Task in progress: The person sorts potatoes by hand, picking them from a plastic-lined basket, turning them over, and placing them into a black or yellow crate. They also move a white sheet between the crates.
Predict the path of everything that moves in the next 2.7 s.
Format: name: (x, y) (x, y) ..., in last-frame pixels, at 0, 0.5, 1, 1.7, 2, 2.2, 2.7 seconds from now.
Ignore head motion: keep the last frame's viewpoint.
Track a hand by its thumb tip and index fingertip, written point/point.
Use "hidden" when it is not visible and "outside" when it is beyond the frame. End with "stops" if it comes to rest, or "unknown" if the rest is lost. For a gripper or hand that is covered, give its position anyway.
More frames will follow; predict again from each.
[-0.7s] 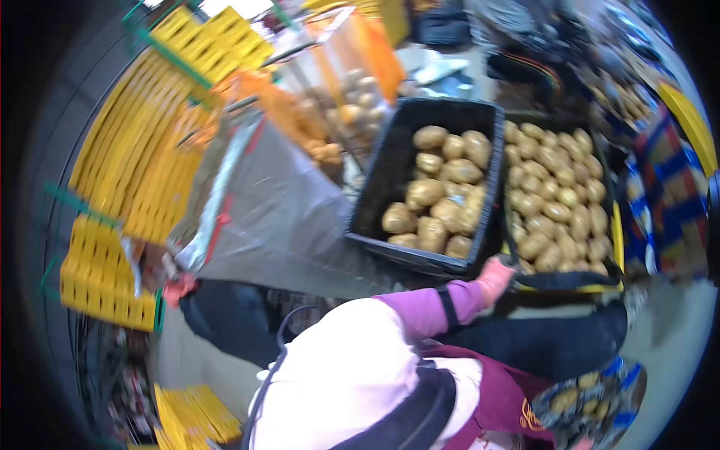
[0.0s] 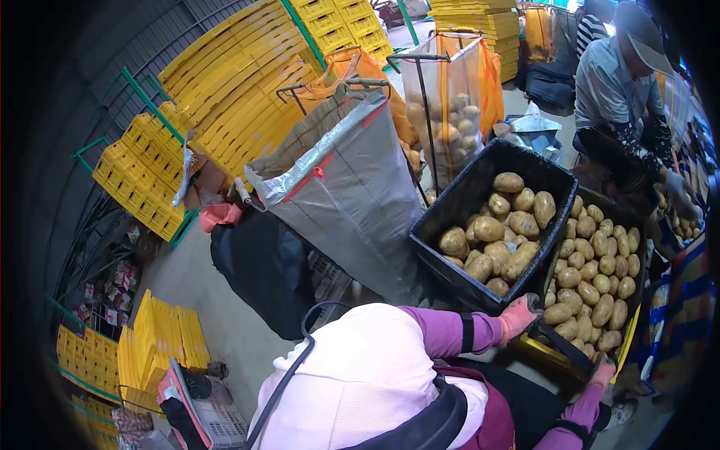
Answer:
black plastic crate liner: (566, 345) (558, 359) (574, 351) (599, 354) (599, 357) (589, 352) (605, 357)
left hand: (541, 312)/(534, 297) (533, 331)/(528, 338) (577, 340)/(596, 309) (590, 362)/(607, 330) (589, 357)/(601, 339) (599, 343)/(597, 342) (607, 360)/(609, 355)
right hand: (617, 339)/(622, 339) (599, 375)/(598, 385) (617, 365)/(615, 365) (609, 366)/(618, 360) (608, 369)/(618, 362) (600, 363)/(610, 355) (596, 354)/(610, 348)

